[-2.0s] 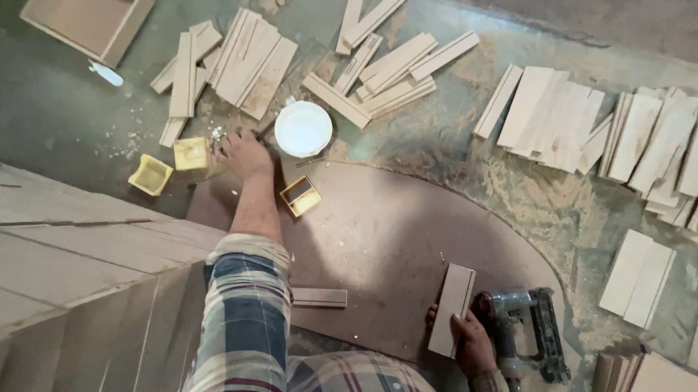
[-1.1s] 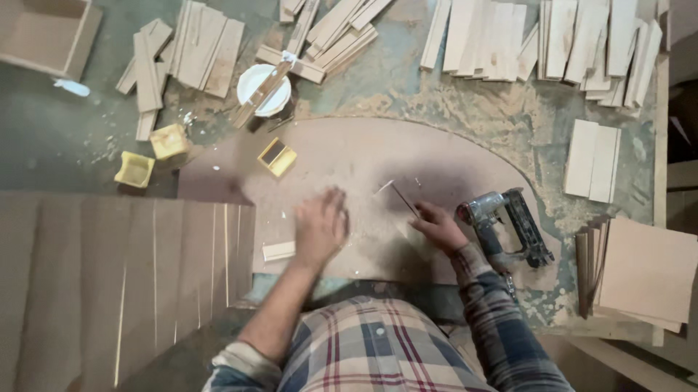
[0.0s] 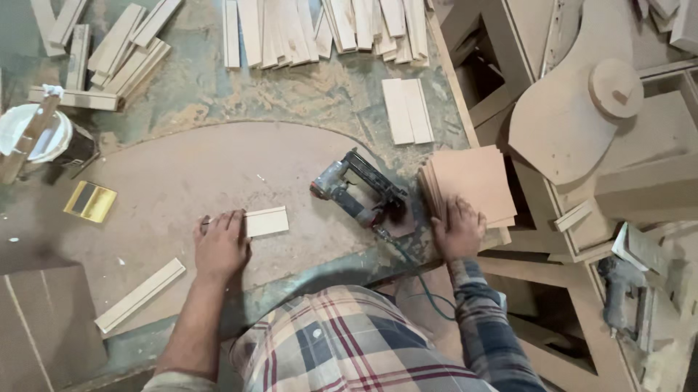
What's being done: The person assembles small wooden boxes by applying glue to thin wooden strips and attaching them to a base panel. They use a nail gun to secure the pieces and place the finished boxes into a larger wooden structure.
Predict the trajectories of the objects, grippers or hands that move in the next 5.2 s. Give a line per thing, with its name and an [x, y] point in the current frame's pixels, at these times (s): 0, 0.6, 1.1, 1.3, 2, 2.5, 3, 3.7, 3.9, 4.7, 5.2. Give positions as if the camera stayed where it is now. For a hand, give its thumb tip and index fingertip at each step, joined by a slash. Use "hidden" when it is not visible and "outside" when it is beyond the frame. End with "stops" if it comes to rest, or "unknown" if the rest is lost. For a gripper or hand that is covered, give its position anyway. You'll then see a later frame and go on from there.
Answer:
short grooved wooden strip: [253, 224] [258, 219] [258, 219] [258, 219] [258, 219] [240, 237] [240, 238] [231, 228] [232, 228] [230, 229] [233, 265]
long grooved wooden strip: [141, 295] [141, 295] [141, 295] [141, 295] [141, 295] [141, 295] [141, 295] [141, 295] [141, 295] [141, 295] [156, 324]
square base panel: [473, 186] [477, 190] [496, 167] [465, 183] [285, 271] [249, 254] [233, 255] [222, 244] [221, 239] [221, 236] [226, 251]
left hand: [247, 239]/[241, 210] [281, 255]/[268, 228] [294, 250]/[288, 223] [305, 257]/[304, 232] [256, 287]/[258, 271] [205, 258]/[190, 245] [205, 257]/[200, 248] [199, 252]/[201, 243] [199, 254]/[201, 245] [209, 260]/[209, 249] [157, 345]/[142, 328]
right hand: [435, 219]/[452, 196] [462, 209]/[466, 199] [500, 193]/[503, 197] [443, 213]/[447, 209] [323, 278]/[317, 245] [281, 250]/[275, 235] [280, 255]/[270, 239] [283, 245]/[278, 234] [282, 245]/[279, 233] [295, 255]/[292, 237] [317, 295]/[317, 286]

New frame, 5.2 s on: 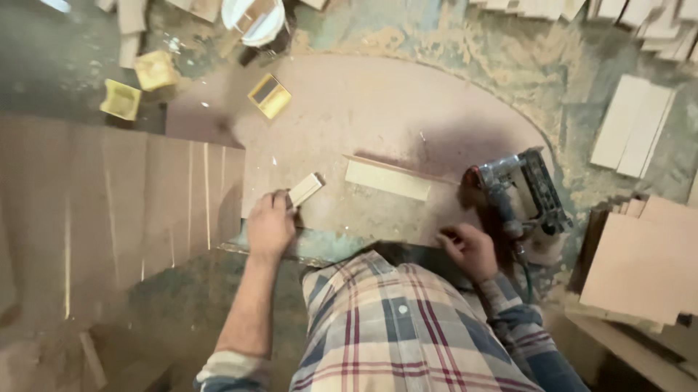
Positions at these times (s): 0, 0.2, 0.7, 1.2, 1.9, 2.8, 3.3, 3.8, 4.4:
short grooved wooden strip: [387, 180] [387, 180] [387, 180] [387, 180] [387, 180] [390, 166] [403, 163] [403, 163] [398, 158]
long grooved wooden strip: [298, 195] [355, 211] [330, 179] [325, 149] [345, 159] [305, 168] [326, 173] [331, 135] [353, 133]
square base panel: [401, 170] [401, 170] [401, 170] [401, 170] [401, 170] [415, 149] [427, 143] [427, 143] [426, 138]
left hand: [293, 212]/[286, 192] [356, 231]/[342, 208] [334, 189]/[335, 179] [321, 150]/[324, 148] [341, 164]/[339, 160] [306, 171]/[310, 170] [325, 176]/[322, 175] [325, 135]/[326, 130] [343, 139]/[341, 147]
right hand: [440, 240]/[443, 231] [419, 253]/[417, 228] [387, 233]/[391, 192] [399, 217]/[392, 180] [400, 210]/[395, 180] [395, 191]/[391, 166] [410, 202]/[402, 179] [430, 239]/[436, 219] [389, 200]/[391, 162]

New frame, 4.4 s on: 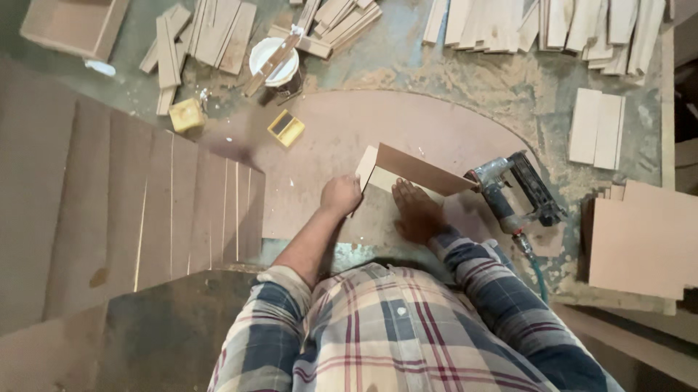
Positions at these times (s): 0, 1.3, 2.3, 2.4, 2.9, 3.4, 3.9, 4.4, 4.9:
short grooved wooden strip: [404, 187] [411, 205] [400, 210] [393, 212] [399, 218] [402, 220] [404, 220] stops
long grooved wooden strip: [363, 174] [434, 235] [474, 200] [478, 208] [421, 195] stops
square base panel: [424, 170] [419, 180] [414, 185] [411, 187] [407, 203] [410, 204] [413, 204] stops
left hand: [355, 180]/[353, 190] [380, 178]/[372, 176] [374, 186]/[376, 180] [369, 190]/[367, 180] [379, 195]/[382, 185] [377, 198]/[380, 194] [379, 194]/[382, 190] stops
right hand: [399, 226]/[397, 192] [454, 260]/[454, 249] [477, 229]/[456, 216] [476, 232]/[459, 211] [432, 210]/[419, 181] [427, 213]/[408, 189] stops

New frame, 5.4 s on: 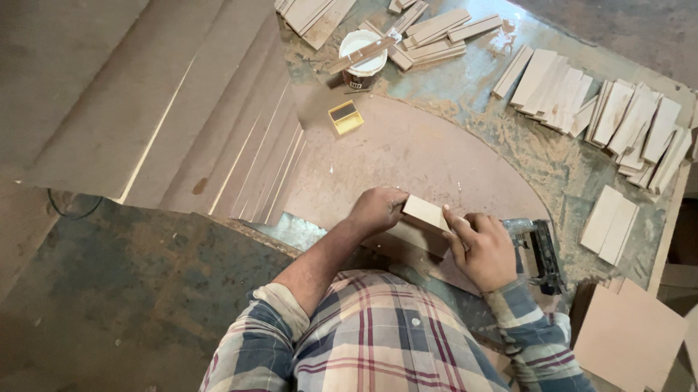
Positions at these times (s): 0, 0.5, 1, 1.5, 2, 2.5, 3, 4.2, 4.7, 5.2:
short grooved wooden strip: [413, 236] [415, 236] [415, 237] [428, 234] [419, 210] stops
long grooved wooden strip: [440, 218] [434, 214] [454, 220] [474, 215] [458, 179] stops
square base panel: [420, 225] [420, 225] [429, 228] [446, 226] [442, 209] [437, 190] stops
grooved wooden side strip: hidden hidden hidden hidden hidden hidden hidden outside [327, 122] [347, 180]
grooved wooden side strip: hidden hidden hidden hidden hidden hidden hidden [546, 206] [525, 229] [503, 253]
plain wooden strip: hidden hidden hidden hidden hidden [555, 80] [526, 69] [513, 101] stops
left hand: [400, 203]/[404, 204] [399, 204]/[405, 204] [396, 206]/[399, 200] [392, 205]/[389, 186] [374, 225]/[377, 217] [376, 176]/[378, 169] [389, 6]/outside [366, 19]/[374, 20] [360, 129]/[352, 126] [361, 185]/[356, 175]
right hand: [448, 234]/[444, 208] [419, 208]/[442, 160] [518, 253]/[529, 238] [482, 302]/[485, 291] [524, 267]/[521, 258] [513, 117]/[518, 100] [514, 99]/[514, 97] [575, 199]/[585, 198] unknown

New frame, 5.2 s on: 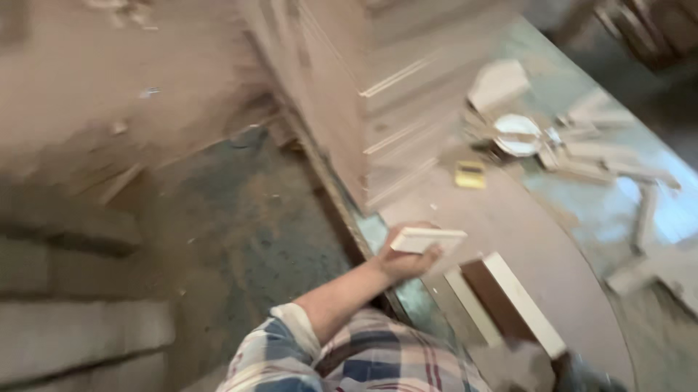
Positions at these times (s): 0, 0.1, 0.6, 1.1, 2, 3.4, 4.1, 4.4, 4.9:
grooved wooden side strip: [429, 243] [427, 250] [439, 250] [450, 260] [477, 269] [433, 214] [454, 247] [453, 253] [457, 260]
grooved wooden side strip: outside outside outside outside outside [515, 370] [535, 383] [542, 376] [531, 370]
left hand: [438, 253]/[439, 244] [440, 256]/[439, 249] [444, 271]/[425, 270] [457, 276]/[461, 266] [488, 303]/[498, 301] [443, 239]/[444, 232] [452, 261]/[440, 259] [452, 267]/[442, 264] [452, 269]/[448, 262]
right hand: [531, 362]/[540, 361] outside outside outside outside [498, 386]/[529, 380] [529, 377]/[534, 371] [529, 355]/[522, 359] [508, 350]/[510, 358]

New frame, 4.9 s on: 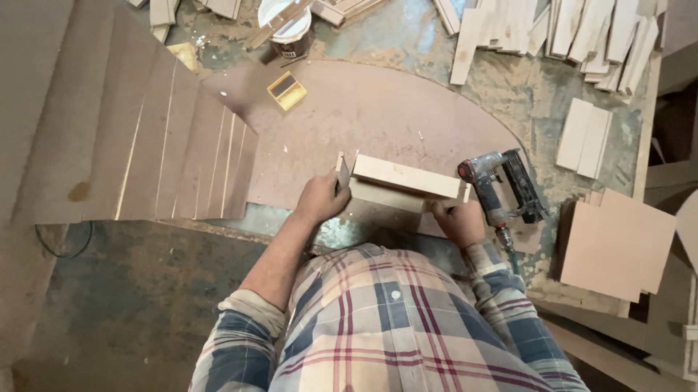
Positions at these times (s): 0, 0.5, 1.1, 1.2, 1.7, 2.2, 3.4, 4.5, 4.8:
long grooved wooden strip: [407, 176] [407, 176] [407, 176] [407, 176] [415, 181] [410, 181] [394, 170] [445, 137] [435, 154]
square base panel: [396, 188] [396, 188] [396, 188] [396, 188] [404, 191] [399, 193] [388, 166] [413, 143] [417, 122]
grooved wooden side strip: [342, 176] [345, 180] [345, 182] [348, 181] [350, 183] [351, 185] [352, 193] [379, 181] hidden
grooved wooden side strip: [458, 200] [452, 201] [453, 203] [453, 205] [459, 201] [458, 204] [447, 210] [413, 139] [423, 150]
left hand: [346, 187]/[339, 184] [349, 192]/[341, 185] [351, 197]/[343, 197] [352, 195]/[349, 188] [355, 196]/[361, 173] [351, 202]/[356, 178] [340, 193]/[353, 174] [377, 191]/[367, 193] [393, 175]/[395, 167]
right hand: [434, 203]/[440, 206] [430, 209]/[435, 203] [429, 212]/[436, 206] [429, 210]/[436, 206] [430, 212]/[433, 206] [431, 216]/[431, 210] [426, 219]/[427, 196] [438, 230]/[455, 212] [416, 183]/[441, 176]

